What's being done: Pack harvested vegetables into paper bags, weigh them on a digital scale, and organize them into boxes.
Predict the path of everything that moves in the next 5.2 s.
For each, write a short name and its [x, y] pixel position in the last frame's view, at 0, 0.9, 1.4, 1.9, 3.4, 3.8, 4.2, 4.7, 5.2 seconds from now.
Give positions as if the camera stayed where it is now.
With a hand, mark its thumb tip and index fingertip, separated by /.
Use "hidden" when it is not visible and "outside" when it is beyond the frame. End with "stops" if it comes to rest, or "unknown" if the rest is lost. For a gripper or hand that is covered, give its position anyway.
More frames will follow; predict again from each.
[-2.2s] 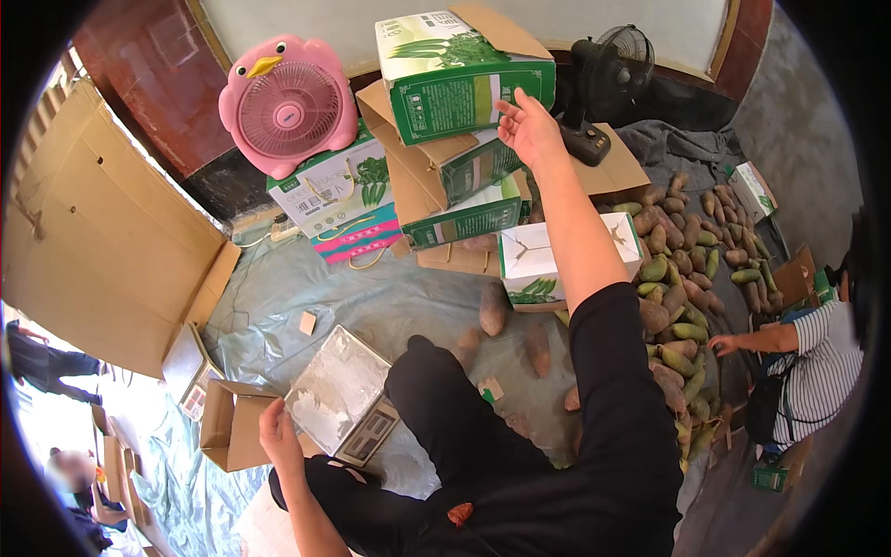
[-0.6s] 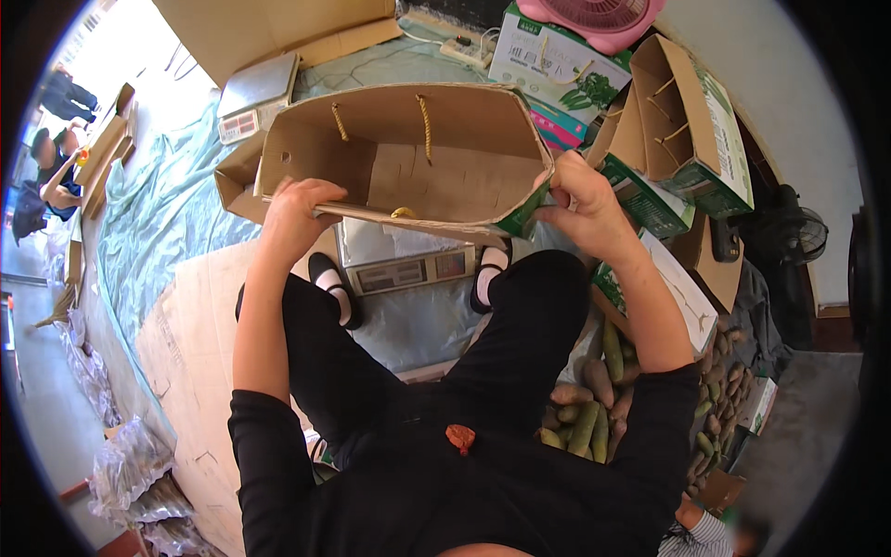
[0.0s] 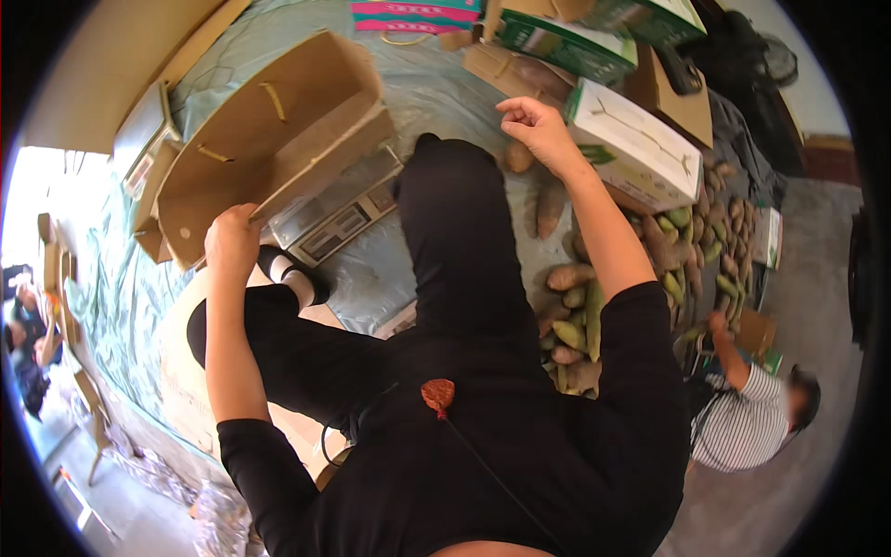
green and white carton with rope handles: [276, 146] [294, 155] [290, 166] [288, 165] [297, 157] [296, 157] [290, 159] [296, 158] [292, 164]
long tapered green radish: [594, 317] [594, 317] [593, 304] [571, 225] [301, 177] stops
reddish-brown root vegetable: [550, 206] [550, 206] [550, 206] [550, 206] [550, 206] [550, 206] [547, 209] [543, 204] [479, 85]
left hand: [255, 223]/[257, 211] [280, 221]/[276, 209] [284, 223]/[280, 216] [294, 217]/[291, 209] [284, 223]/[283, 207] [278, 227]/[278, 212] [277, 234]/[278, 223] [286, 231]/[290, 225] [287, 234]/[292, 227]
right hand: [504, 126]/[498, 110] [565, 319]/[570, 303] [586, 331]/[607, 320] [566, 260]/[576, 237] [542, 144]/[541, 126] [554, 241]/[564, 233] [536, 219]/[563, 212] [532, 215]/[550, 210] [483, 120]/[488, 71]

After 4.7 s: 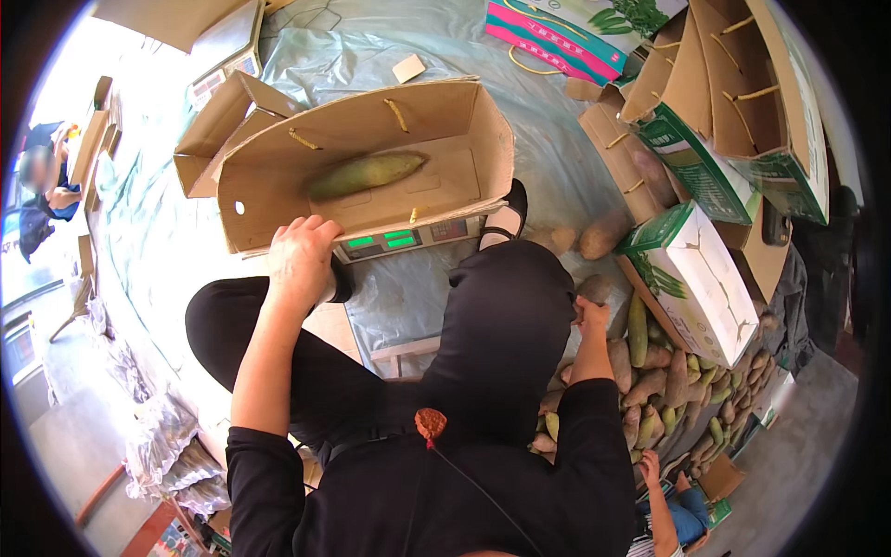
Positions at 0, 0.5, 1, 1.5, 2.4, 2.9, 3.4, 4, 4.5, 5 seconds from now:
green and white carton with rope handles: [365, 164] [358, 170] [351, 170] [348, 176] [371, 162] [362, 167] [359, 167] [350, 169] [358, 168] [366, 165]
reddish-brown root vegetable: [593, 292] [608, 189] [326, 177] [355, 206] stops
plump brown root vegetable: [582, 376] [582, 376] [582, 376] [582, 376] [575, 371] [588, 356] [612, 254] [404, 152] [433, 186] [433, 186]
left hand: [326, 243]/[332, 238] [325, 244]/[334, 239] [331, 236]/[340, 232] [319, 234]/[329, 224] [319, 237]/[325, 225] [325, 239]/[330, 230] [326, 243]/[335, 236] [327, 239]/[337, 231] [316, 233]/[327, 220] [318, 232]/[325, 214]
right hand: [578, 297]/[596, 297] [587, 228]/[616, 167] [361, 205]/[349, 160] [416, 168]/[403, 116] [565, 370]/[571, 360] [579, 361]/[588, 352] [619, 269]/[642, 245] [416, 172]/[390, 133] [463, 152]/[461, 107] [594, 349]/[604, 337]

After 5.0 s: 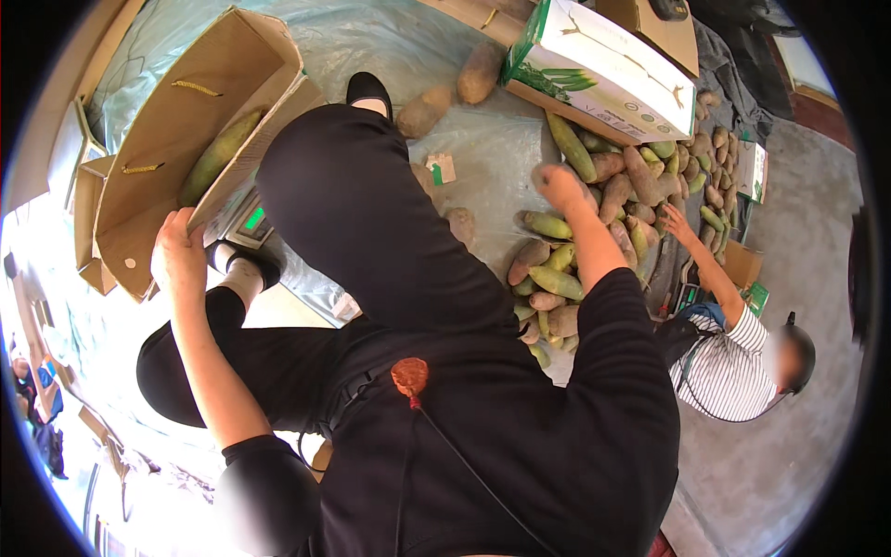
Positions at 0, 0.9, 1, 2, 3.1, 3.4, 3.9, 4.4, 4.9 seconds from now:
green and white carton with rope handles: [202, 146] [198, 145] [198, 145] [196, 157] [199, 152] [199, 152] [196, 153] [193, 155] [194, 171]
green radish with thin root: [547, 224] [550, 234] [551, 231] [247, 11] [254, 101] stops
thick green radish: [555, 281] [555, 281] [555, 281] [555, 281] [545, 277] [549, 270] [541, 172] outside [187, 170]
left hand: [196, 231]/[193, 212] [198, 232]/[202, 223] [199, 230]/[203, 221] [200, 228]/[205, 213] [198, 229]/[194, 210] [202, 231]/[197, 208] [200, 248]/[201, 238] [193, 250]/[197, 240] [186, 248]/[193, 236]
right hand: [539, 188]/[543, 172] [534, 227]/[531, 222] [537, 222]/[534, 216] outside [536, 281]/[542, 261] [546, 288]/[547, 264] [539, 179]/[549, 148] [175, 40]/outside [159, 125]/[152, 96]

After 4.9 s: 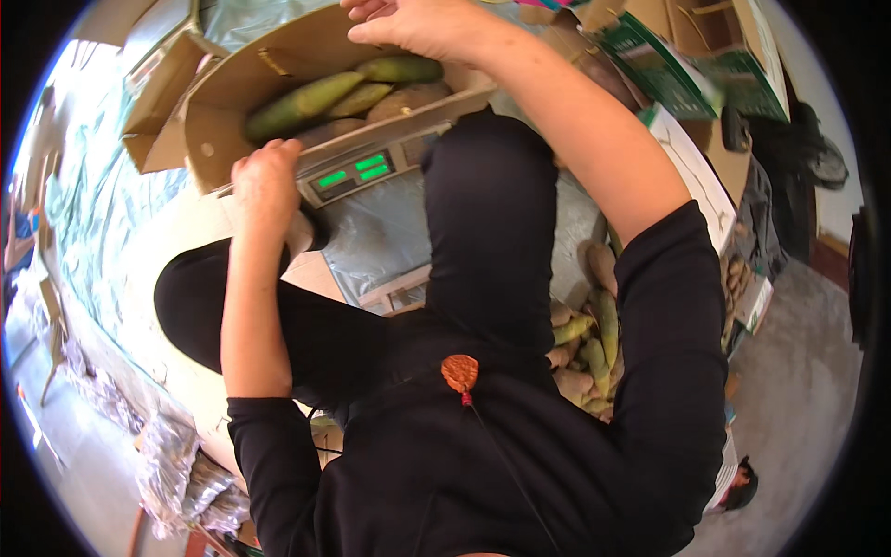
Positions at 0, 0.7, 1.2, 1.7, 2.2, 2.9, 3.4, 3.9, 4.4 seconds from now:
green and white carton with rope handles: [334, 97] [327, 85] [329, 74] [345, 81] [341, 79] [341, 93] [325, 89] [338, 93] [333, 90]
dusky brown root vegetable: [560, 313] [560, 313] [551, 317] [539, 303] [601, 153] [410, 93] stops
large curved green radish: [571, 329] [571, 329] [571, 329] [571, 329] [571, 329] [571, 329] [555, 333] [558, 329] [560, 274]
left hand: [285, 164]/[297, 156] [283, 160]/[285, 142] [273, 161]/[279, 146] [284, 168]/[293, 155] [288, 162]/[298, 152] [288, 160]/[293, 142] [283, 155]/[286, 136] [288, 160]/[294, 145] [286, 162]/[292, 151]
right hand: [362, 33]/[359, 4] [567, 290]/[575, 280] [541, 313]/[562, 299] [528, 305]/[547, 287] [600, 167]/[631, 144] [560, 111]/[576, 87] [567, 311]/[578, 303] [569, 317]/[572, 326] [541, 271]/[542, 279]

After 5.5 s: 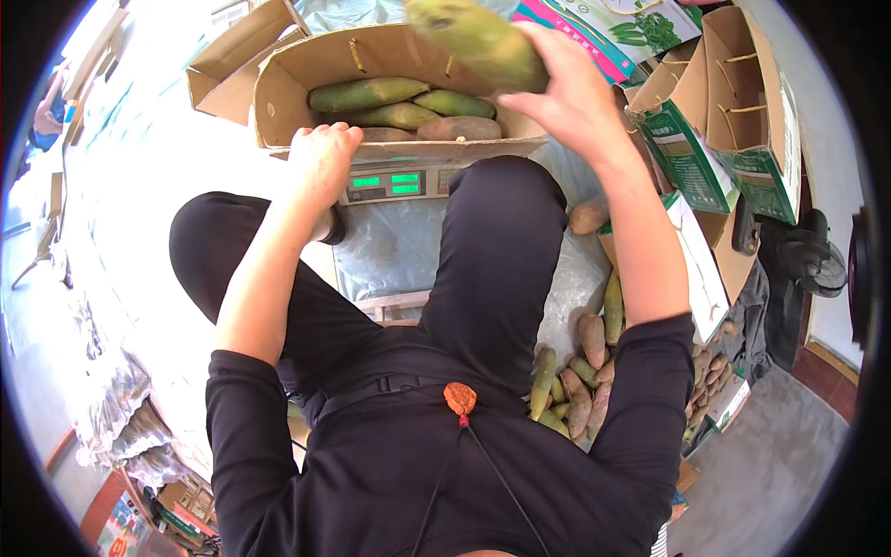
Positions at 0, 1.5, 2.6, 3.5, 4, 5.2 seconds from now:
large curved green radish: [477, 39] [449, 92] stops
slender green radish: [542, 382] [538, 368] [609, 257] [381, 117] stops
left hand: [342, 150]/[350, 146] [481, 514]/outside [433, 339]/[415, 343] [321, 175]/[322, 122] [323, 171]/[326, 118] [306, 166]/[309, 110]
right hand: [516, 92]/[523, 28] [526, 391]/[553, 383] [594, 289]/[614, 271] [530, 94]/[539, 56] [552, 309]/[556, 301] [593, 227]/[596, 215]

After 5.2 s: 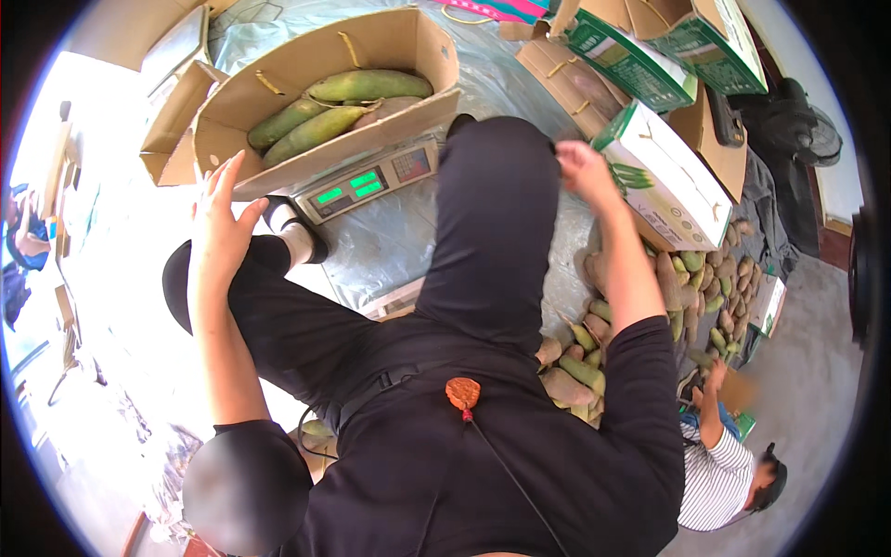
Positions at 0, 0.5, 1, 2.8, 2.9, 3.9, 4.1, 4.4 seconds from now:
green and white carton with rope handles: [327, 104] [327, 104] [323, 102] [241, 382] [269, 392] [258, 384] stops
left hand: [253, 201]/[237, 153] [203, 156]/[187, 148] [221, 158]/[226, 147] [216, 413]/[225, 415] [245, 432]/[250, 433] [192, 399]/[187, 397] [182, 383]/[177, 380] [146, 291]/[141, 280]
right hand: [554, 161]/[555, 148] [465, 43]/[474, 34] [451, 52]/[460, 54] [268, 347]/[266, 339] [285, 374]/[292, 364] [138, 265]/[131, 244] [224, 74]/[227, 48] [597, 95]/[603, 84]

